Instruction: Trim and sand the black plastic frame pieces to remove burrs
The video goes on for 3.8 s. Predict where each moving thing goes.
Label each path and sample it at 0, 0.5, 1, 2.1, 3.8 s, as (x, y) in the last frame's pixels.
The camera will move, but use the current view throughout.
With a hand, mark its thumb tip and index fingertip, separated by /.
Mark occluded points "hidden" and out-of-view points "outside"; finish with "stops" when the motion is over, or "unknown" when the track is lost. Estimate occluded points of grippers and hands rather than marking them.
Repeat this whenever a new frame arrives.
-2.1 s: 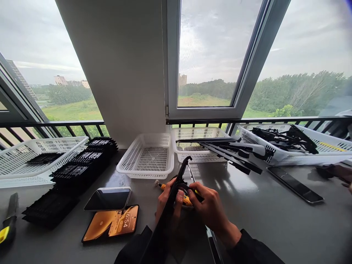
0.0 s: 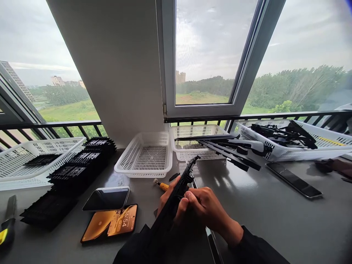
long black plastic frame piece: (171, 208) (164, 204) (161, 202) (161, 201) hidden
yellow-handled craft knife: hidden (184, 196) (189, 194) (192, 187) (200, 175)
left hand: (186, 198)/(181, 177) (178, 193)/(174, 175) (176, 190)/(173, 173) (175, 193)/(174, 176) unknown
right hand: (185, 192)/(198, 205) (183, 191)/(195, 205) (185, 189)/(201, 200) (194, 177)/(208, 193) (203, 168)/(210, 188)

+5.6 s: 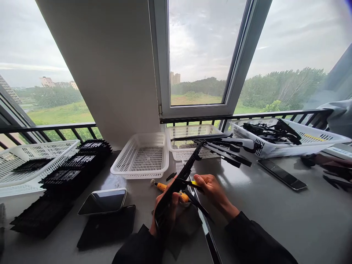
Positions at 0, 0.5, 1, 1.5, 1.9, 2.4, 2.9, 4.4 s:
long black plastic frame piece: (176, 186) (174, 186) (178, 181) (178, 180) (178, 177) (179, 171) (179, 165) (186, 163)
yellow-handled craft knife: (193, 183) (190, 183) (195, 174) (195, 176) (194, 178) (195, 175) (191, 177) (184, 183)
left hand: (176, 191)/(180, 180) (178, 190)/(174, 176) (182, 193)/(176, 176) (179, 192)/(179, 180) (179, 192)/(180, 181) (179, 201)/(188, 189) (179, 201)/(190, 188) (166, 188)/(163, 182)
right hand: (194, 174)/(204, 189) (193, 173)/(203, 189) (198, 168)/(206, 186) (199, 169)/(207, 187) (197, 170)/(207, 186) (197, 169)/(207, 186) (194, 171)/(200, 189) (187, 177)/(193, 191)

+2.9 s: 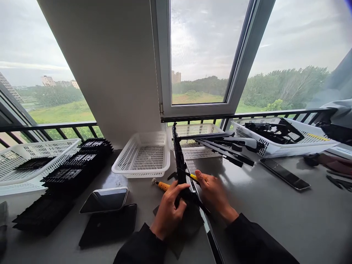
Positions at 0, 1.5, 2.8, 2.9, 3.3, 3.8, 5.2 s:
long black plastic frame piece: (180, 164) (187, 162) (183, 161) (181, 159) (176, 154) (169, 151) (186, 157)
yellow-handled craft knife: (193, 176) (186, 182) (186, 186) (187, 187) (186, 187) (189, 181) (192, 185)
left hand: (181, 200)/(191, 187) (168, 187)/(165, 181) (183, 189)/(185, 196) (184, 191)/(186, 196) (186, 191)/(187, 197) (181, 186)/(183, 185) (176, 183)/(180, 192)
right hand: (196, 170)/(202, 188) (188, 176)/(194, 190) (184, 184)/(196, 196) (182, 187)/(195, 197) (182, 186)/(194, 198) (184, 180)/(196, 194) (187, 186)/(202, 194)

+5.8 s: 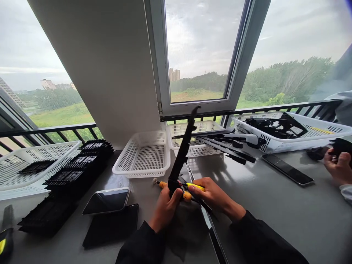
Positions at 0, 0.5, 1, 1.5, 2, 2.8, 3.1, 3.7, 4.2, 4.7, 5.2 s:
long black plastic frame piece: (183, 152) (173, 150) (163, 144) (102, 183) (120, 213) (126, 214) (127, 213) (129, 212) (137, 215) stops
yellow-handled craft knife: (192, 186) (191, 187) (189, 185) (190, 185) (188, 185) (187, 182) (188, 179) (187, 180) (188, 180) (187, 179) (189, 172)
left hand: (180, 187)/(182, 187) (177, 184)/(178, 184) (162, 179)/(170, 179) (171, 179)/(168, 176) (162, 176)/(163, 176) (165, 178)/(164, 178) (165, 178)/(165, 179) (165, 177)/(164, 177) (173, 181)/(170, 179) (173, 180)/(171, 179) (175, 183)/(172, 181)
right hand: (187, 187)/(202, 195) (185, 186)/(202, 196) (185, 184)/(200, 194) (185, 182)/(200, 191) (183, 184)/(199, 193) (185, 181)/(200, 195) (188, 175)/(201, 197) (186, 177)/(201, 194) (187, 178)/(202, 191) (186, 177)/(200, 194) (192, 171)/(202, 190)

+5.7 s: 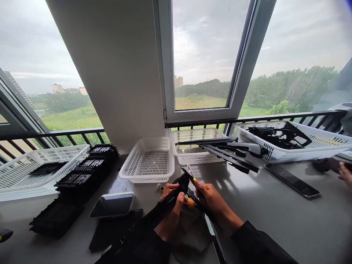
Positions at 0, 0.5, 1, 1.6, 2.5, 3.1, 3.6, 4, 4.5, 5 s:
yellow-handled craft knife: (193, 179) (193, 179) (194, 188) (192, 191) stops
left hand: (182, 191)/(179, 189) (181, 189)/(178, 187) (177, 188)/(174, 185) (175, 187)/(173, 185) stops
right hand: (195, 180)/(203, 198) (196, 180)/(202, 198) (190, 188)/(201, 199) (188, 191)/(201, 202) stops

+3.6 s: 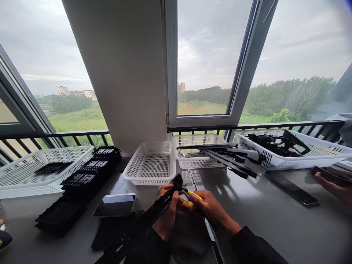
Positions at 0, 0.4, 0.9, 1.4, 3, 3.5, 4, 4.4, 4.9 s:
long black plastic frame piece: (144, 222) (145, 221) (145, 222) hidden (143, 221) (140, 223) (145, 220) (149, 217) (151, 215)

